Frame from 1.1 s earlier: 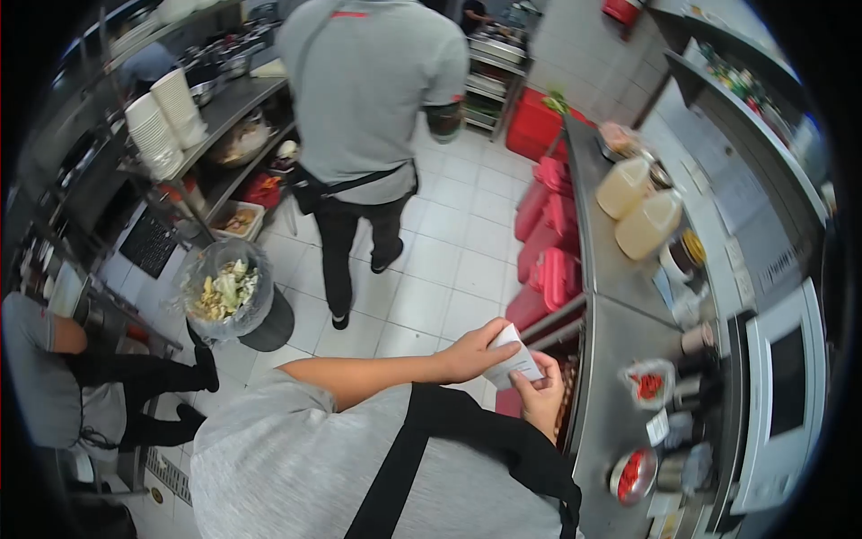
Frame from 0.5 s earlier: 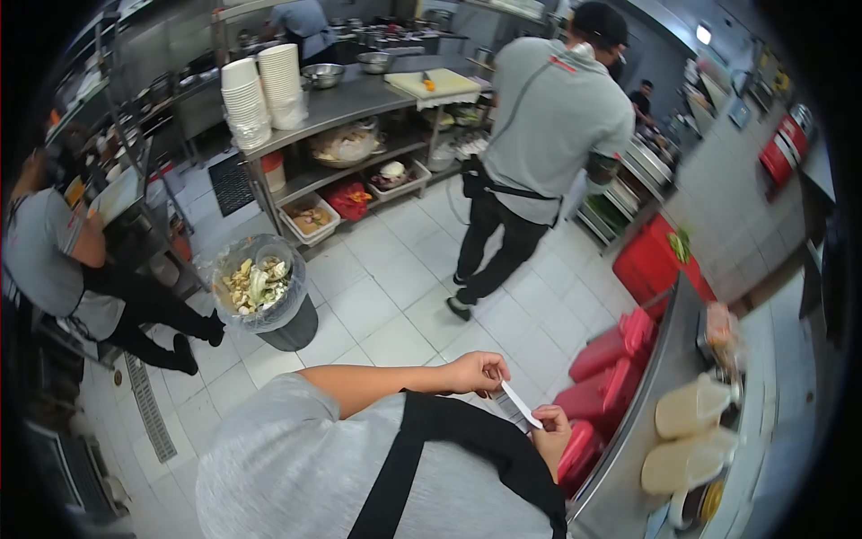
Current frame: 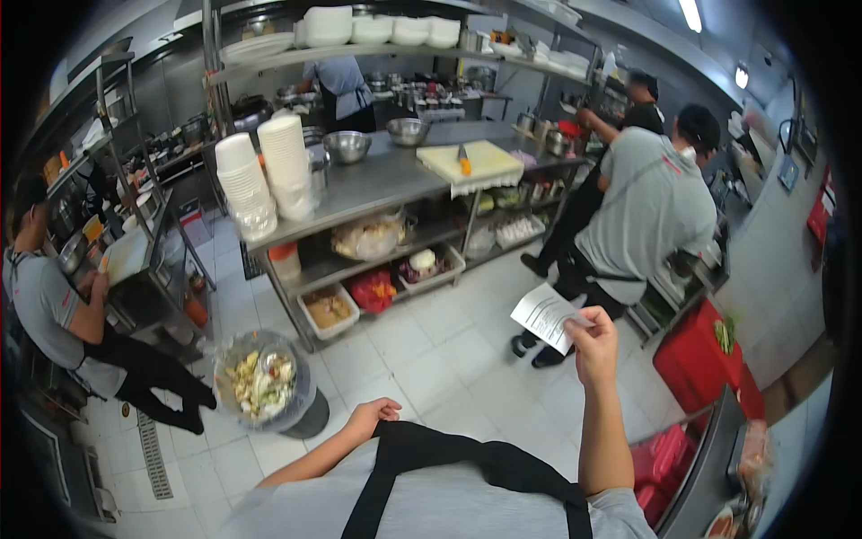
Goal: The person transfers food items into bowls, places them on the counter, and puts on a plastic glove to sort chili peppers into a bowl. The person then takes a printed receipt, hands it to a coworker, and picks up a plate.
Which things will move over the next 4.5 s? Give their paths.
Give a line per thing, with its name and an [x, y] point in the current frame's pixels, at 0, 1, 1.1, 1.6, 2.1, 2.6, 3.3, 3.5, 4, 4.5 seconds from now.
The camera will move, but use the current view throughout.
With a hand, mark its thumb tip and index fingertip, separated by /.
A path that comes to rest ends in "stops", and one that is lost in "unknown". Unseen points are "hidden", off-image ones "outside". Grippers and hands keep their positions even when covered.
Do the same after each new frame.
white printed paper receipt: [547, 317] [514, 75] [513, 71] hidden hidden hidden hidden hidden hidden hidden
large round white plate: [259, 43] [259, 43] [259, 43] [259, 43] [246, 48] [243, 28] [217, 101] [179, 161] [103, 412] hidden
left hand: [395, 418]/[399, 410] [380, 224]/[375, 220] [380, 218]/[376, 213] [360, 204]/[354, 203] [296, 263]/[287, 265] [298, 296]/[288, 301] [326, 470]/[319, 483] [301, 523]/[296, 532] outside outside
right hand: [569, 325]/[576, 314] [513, 82]/[516, 77] [512, 78]/[515, 74] [496, 29]/[496, 29] [256, 38]/[256, 33] [258, 4]/outside [200, 67]/[203, 75] [127, 179]/[135, 190] [105, 478]/[115, 485] unknown

